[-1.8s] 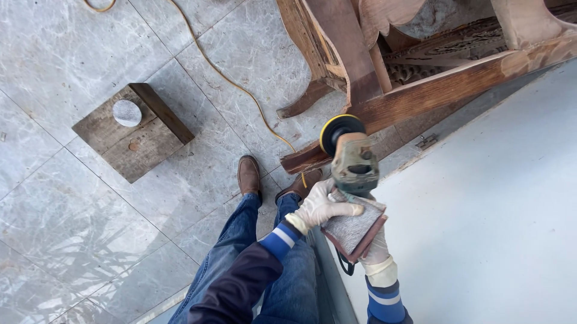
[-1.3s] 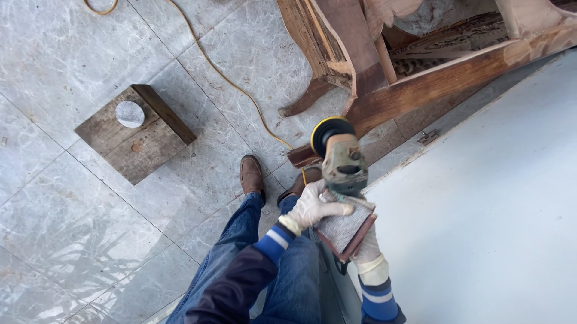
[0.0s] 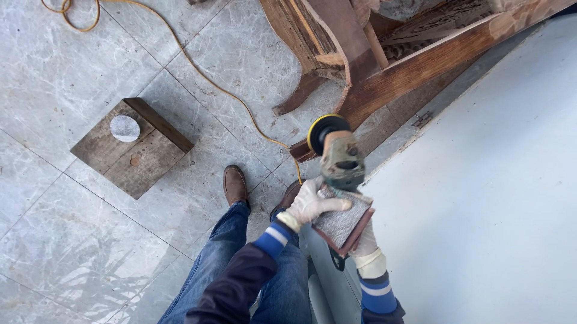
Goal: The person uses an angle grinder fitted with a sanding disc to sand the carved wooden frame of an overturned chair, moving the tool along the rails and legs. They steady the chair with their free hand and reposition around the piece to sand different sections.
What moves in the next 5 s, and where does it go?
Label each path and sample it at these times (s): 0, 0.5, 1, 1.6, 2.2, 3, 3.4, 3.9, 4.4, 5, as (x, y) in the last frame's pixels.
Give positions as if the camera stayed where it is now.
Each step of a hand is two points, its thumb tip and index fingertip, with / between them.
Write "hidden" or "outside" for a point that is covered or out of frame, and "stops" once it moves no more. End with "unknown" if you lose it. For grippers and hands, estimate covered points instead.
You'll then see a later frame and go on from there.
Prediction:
green angle grinder with sanding disc: (343, 172) (332, 173) (327, 185) (319, 182) (371, 149) (335, 188) (368, 171) (343, 189) (334, 194) (331, 195)
folded sandpaper sheets: (343, 222) (333, 222) (332, 228) (326, 227) (368, 193) (339, 230) (361, 212) (344, 230) (334, 235) (332, 237)
left hand: (345, 205)/(340, 184) (335, 204)/(331, 184) (335, 214)/(335, 193) (327, 211)/(327, 192) (372, 178)/(365, 162) (345, 217)/(342, 199) (367, 199)/(364, 175) (349, 215)/(346, 197) (338, 222)/(335, 202) (335, 223)/(335, 202)
right hand: (370, 204)/(339, 196) (360, 202)/(331, 193) (353, 202)/(332, 192) (342, 201)/(328, 191) (391, 184)/(361, 175) (360, 215)/(338, 200) (383, 203)/(353, 189) (367, 217)/(346, 200) (358, 221)/(337, 203) (355, 217)/(335, 202)

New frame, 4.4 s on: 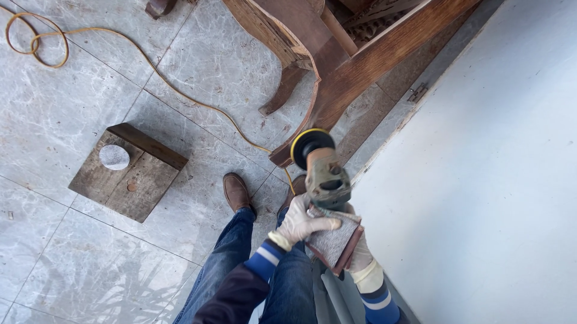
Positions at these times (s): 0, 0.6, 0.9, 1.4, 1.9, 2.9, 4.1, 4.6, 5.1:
green angle grinder with sanding disc: (330, 193) (326, 194) (326, 194) (310, 202) (324, 187) (330, 195) (312, 201) (346, 171) (322, 172)
folded sandpaper sheets: (334, 239) (332, 243) (332, 241) (317, 249) (329, 235) (336, 241) (317, 244) (350, 216) (340, 213)
left hand: (336, 226)/(332, 202) (332, 228)/(331, 203) (331, 226)/(330, 202) (320, 234)/(320, 208) (329, 220)/(327, 196) (336, 228)/(332, 204) (318, 230)/(319, 205) (348, 200)/(344, 177) (341, 198)/(338, 179)
right hand: (361, 217)/(338, 199) (357, 213)/(335, 199) (359, 214)/(338, 199) (339, 220)/(325, 205) (357, 210)/(335, 193) (361, 217)/(343, 203) (340, 212)/(318, 206) (373, 195)/(344, 189) (350, 191)/(336, 174)

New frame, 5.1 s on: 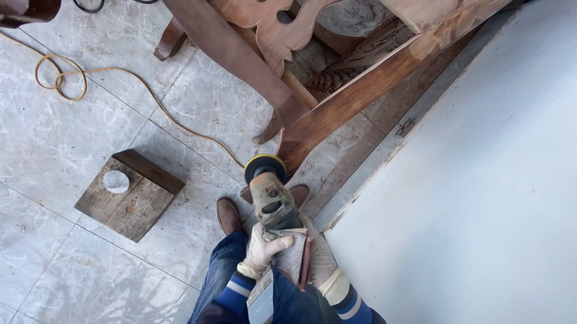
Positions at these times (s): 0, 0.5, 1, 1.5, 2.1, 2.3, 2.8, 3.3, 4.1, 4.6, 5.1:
green angle grinder with sanding disc: (276, 213) (355, 150) (322, 221) (269, 254) (326, 203) (366, 174) (456, 111) (476, 86) (445, 102) (458, 88) (460, 86)
folded sandpaper sheets: (291, 257) (368, 200) (339, 270) (284, 305) (331, 250) (367, 222) (476, 156) (504, 119) (470, 134) (475, 119) (476, 118)
left hand: (291, 241)/(293, 219) (369, 183)/(361, 165) (338, 253)/(335, 228) (282, 289)/(284, 263) (336, 234)/(337, 217) (374, 206)/(372, 192) (486, 135)/(466, 127) (513, 99)/(496, 88) (475, 114)/(457, 106) (485, 98)/(458, 92) (486, 98)/(463, 93)
right hand: (303, 232)/(293, 213) (385, 176)/(353, 175) (350, 228)/(329, 221) (299, 269)/(285, 252) (359, 223)/(336, 216) (395, 199)/(372, 194) (473, 142)/(443, 139) (499, 119)/(466, 113) (468, 125)/(438, 121) (475, 113)/(444, 110) (475, 109)/(446, 106)

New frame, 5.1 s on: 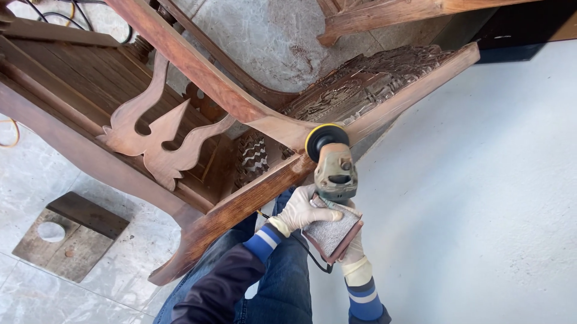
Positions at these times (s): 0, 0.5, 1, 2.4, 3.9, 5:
green angle grinder with sanding disc: (336, 186) (317, 201) (315, 200) (430, 142) (391, 169) (360, 185)
folded sandpaper sheets: (334, 229) (321, 246) (319, 243) (425, 191) (396, 220) (370, 235)
left hand: (338, 217)/(335, 195) (324, 232)/(322, 210) (323, 231)/(321, 209) (442, 175)/(425, 164) (405, 205)/(392, 188) (378, 221)/(367, 202)
right hand: (352, 207)/(333, 196) (335, 220)/(322, 209) (336, 219)/(321, 207) (441, 179)/(411, 166) (411, 201)/(388, 192) (388, 213)/(365, 202)

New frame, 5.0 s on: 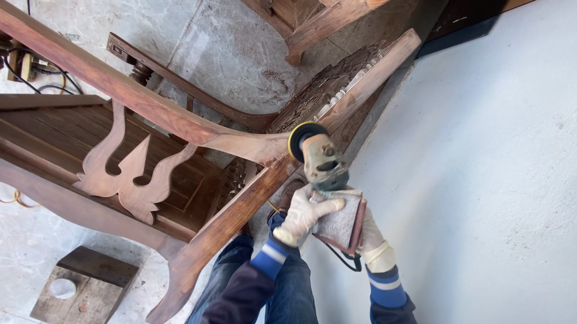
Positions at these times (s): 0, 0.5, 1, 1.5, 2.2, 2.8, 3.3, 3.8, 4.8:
green angle grinder with sanding disc: (327, 175) (350, 170) (344, 139) (337, 143) (327, 163) (331, 171) (311, 184) (293, 203) (291, 203)
folded sandpaper sheets: (340, 221) (287, 208) (79, 196) (74, 187) (59, 192) stops
left hand: (341, 203)/(334, 189) (283, 196)/(281, 193) (68, 186)/(53, 189) (71, 192)/(4, 186) (340, 191)/(335, 172) (345, 197)/(338, 176) (331, 204)/(324, 186) (316, 217)/(309, 201) (314, 218)/(306, 198)
right hand: (363, 198)/(342, 192) (334, 208)/(346, 184) (324, 185)/(340, 159) (317, 190)/(333, 163) (306, 208)/(323, 174) (313, 217)/(327, 183) (305, 226)/(315, 189) (296, 238)/(303, 198) (292, 237)/(301, 198)

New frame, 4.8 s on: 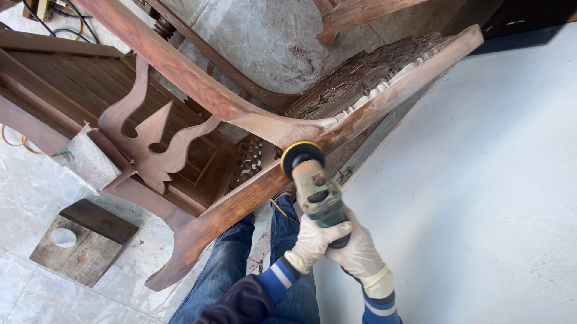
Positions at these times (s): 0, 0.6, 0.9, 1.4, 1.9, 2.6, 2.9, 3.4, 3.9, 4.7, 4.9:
green angle grinder with sanding disc: (324, 207) (375, 170) (417, 139) (401, 150) (382, 160) (354, 179) (319, 197) (373, 169) (318, 196) (317, 198) (340, 193)
left hand: (348, 227)/(339, 204) (395, 195)/(386, 176) (440, 169)/(428, 151) (424, 180)/(413, 162) (402, 186)/(394, 171) (370, 203)/(364, 188) (339, 220)/(335, 202) (392, 196)/(381, 179) (341, 218)/(335, 202) (340, 219)/(335, 201) (359, 213)/(353, 199)
right hand: (320, 242)/(334, 202) (359, 205)/(372, 176) (386, 188)/(403, 163) (377, 200)/(393, 167) (359, 206)/(379, 170) (331, 223)/(355, 185) (310, 239)/(330, 195) (347, 216)/(368, 181) (314, 238)/(333, 195) (314, 236)/(331, 197) (332, 232)/(352, 191)

